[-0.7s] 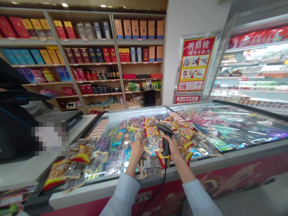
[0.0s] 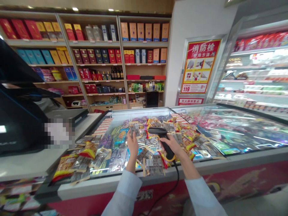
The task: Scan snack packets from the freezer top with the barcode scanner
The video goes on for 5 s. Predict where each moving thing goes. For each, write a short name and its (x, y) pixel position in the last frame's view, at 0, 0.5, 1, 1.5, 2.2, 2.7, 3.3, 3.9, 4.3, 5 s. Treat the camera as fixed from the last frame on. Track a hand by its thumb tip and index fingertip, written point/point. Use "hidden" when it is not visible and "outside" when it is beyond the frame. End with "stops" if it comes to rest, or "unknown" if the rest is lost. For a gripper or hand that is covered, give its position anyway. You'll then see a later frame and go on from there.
black and yellow barcode scanner: (163, 139) (163, 145) (164, 142) (142, 143) (118, 155) (119, 156) (118, 156) (118, 157) (137, 144) (172, 139)
clear packet of dark snacks: (134, 129) (133, 129) (134, 129) (89, 142) (67, 160) (68, 160) (69, 159) (70, 160) (70, 162) hidden
left hand: (133, 133)/(131, 130) (133, 133)/(129, 129) (134, 133)/(132, 130) (92, 142)/(88, 136) (74, 159)/(74, 155) (76, 160)/(73, 154) (77, 160)/(75, 154) (78, 160)/(77, 153) (93, 149)/(89, 142) (146, 151)/(139, 143)
right hand: (159, 139)/(161, 142) (159, 145)/(161, 148) (160, 141)/(161, 145) (138, 141)/(139, 145) (116, 154)/(116, 157) (115, 154)/(116, 158) (115, 155)/(116, 159) (114, 156)/(116, 159) (134, 145)/(134, 146) (169, 137)/(169, 138)

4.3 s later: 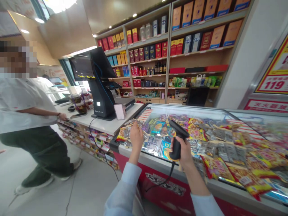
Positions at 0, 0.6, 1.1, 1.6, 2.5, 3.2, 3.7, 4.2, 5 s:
black and yellow barcode scanner: (178, 137) (227, 148) (227, 148) (217, 142) (211, 145) (206, 140) (167, 138) (162, 142) (166, 143)
clear packet of dark snacks: hidden (177, 146) (176, 135) (176, 125) (173, 121) (162, 117) (130, 117) (131, 122) (128, 122)
left hand: (139, 128)/(137, 122) (184, 148)/(176, 138) unknown
right hand: (175, 136)/(174, 138) (222, 144)/(222, 146) (223, 145)/(222, 148) (210, 141)/(211, 145) (206, 146)/(210, 150) (199, 139)/(201, 142) (164, 135)/(163, 137) (160, 138)/(159, 142) (165, 138)/(164, 140)

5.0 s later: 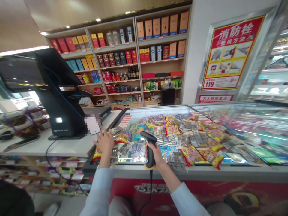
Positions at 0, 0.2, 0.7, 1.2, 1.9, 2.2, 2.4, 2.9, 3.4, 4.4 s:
black and yellow barcode scanner: (150, 146) (173, 138) (206, 135) (204, 137) (205, 137) (200, 137) (197, 137) (196, 137) (195, 137) (192, 139)
clear packet of dark snacks: (106, 135) (112, 134) stops
yellow and red snack bag: (173, 128) (173, 128) (173, 128) (174, 130) (165, 124) (164, 123) (163, 122) (164, 124) (165, 125) hidden
left hand: (111, 131)/(108, 129) (130, 125)/(126, 120) (171, 127)/(170, 121) (178, 136)/(171, 128) (163, 122)/(168, 122) unknown
right hand: (148, 143)/(147, 144) (169, 136)/(168, 137) (202, 133)/(201, 134) (198, 135)/(198, 136) (200, 135)/(199, 136) (196, 136)/(196, 139) (191, 136)/(194, 141) (191, 136)/(192, 141) (190, 137)/(192, 141) (187, 140)/(190, 141)

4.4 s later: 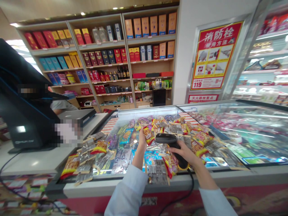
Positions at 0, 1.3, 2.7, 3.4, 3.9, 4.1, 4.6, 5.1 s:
black and yellow barcode scanner: (173, 146) (171, 146) (122, 155) (120, 157) (121, 158) (121, 157) (158, 138) (166, 138)
yellow and red snack bag: hidden (145, 133) (96, 144) (92, 146) (91, 146) (89, 146) stops
right hand: (168, 148)/(172, 149) (166, 149)/(170, 151) (116, 153)/(119, 155) (115, 155)/(117, 158) (116, 155)/(117, 160) (116, 154)/(119, 158) (152, 136)/(154, 139) unknown

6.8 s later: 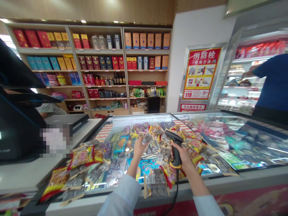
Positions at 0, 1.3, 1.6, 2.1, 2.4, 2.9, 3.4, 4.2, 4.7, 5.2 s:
black and yellow barcode scanner: (176, 145) (170, 147) (157, 147) (123, 153) (119, 161) (118, 161) (153, 149) (193, 148) (192, 149) (189, 150)
clear packet of dark snacks: (147, 139) (137, 132) (118, 131) (85, 138) (88, 146) (88, 146) hidden hidden hidden hidden
clear packet of dark snacks: hidden hidden hidden hidden hidden hidden hidden (163, 150) (165, 152) (142, 133)
left hand: (146, 142)/(145, 139) (140, 136)/(135, 131) (120, 134)/(114, 127) (87, 139)/(82, 133) (91, 143)/(91, 143) (91, 144)/(91, 144) (110, 128)/(110, 125) (167, 150)/(159, 142) (167, 158)/(160, 148) (148, 134)/(146, 133)
right hand: (171, 143)/(172, 146) (165, 145)/(166, 149) (152, 144)/(153, 147) (120, 151)/(121, 153) (115, 158)/(116, 161) (114, 159)/(115, 161) (149, 144)/(148, 146) (189, 145)/(188, 146) (188, 147)/(187, 147) (184, 146)/(183, 147)

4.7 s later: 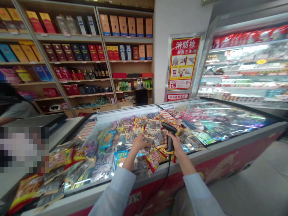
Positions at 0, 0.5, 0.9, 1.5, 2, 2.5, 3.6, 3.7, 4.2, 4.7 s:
black and yellow barcode scanner: (170, 134) (166, 135) (152, 139) (148, 141) (147, 141) (147, 140) (89, 162) (90, 164) (104, 158) (103, 160)
clear packet of dark snacks: (148, 141) (125, 126) (122, 128) (121, 130) (120, 132) (121, 131) (25, 157) (20, 164) (42, 167) (49, 163)
left hand: (150, 145)/(144, 137) (131, 126)/(129, 125) (128, 129)/(125, 127) unknown
right hand: (166, 133)/(166, 133) (162, 133)/(161, 134) (147, 139)/(150, 142) (143, 142)/(146, 145) (142, 143)/(146, 147) (143, 141)/(146, 146) (80, 163)/(87, 164) (82, 164)/(88, 167) (98, 158)/(101, 161) (97, 158)/(100, 161)

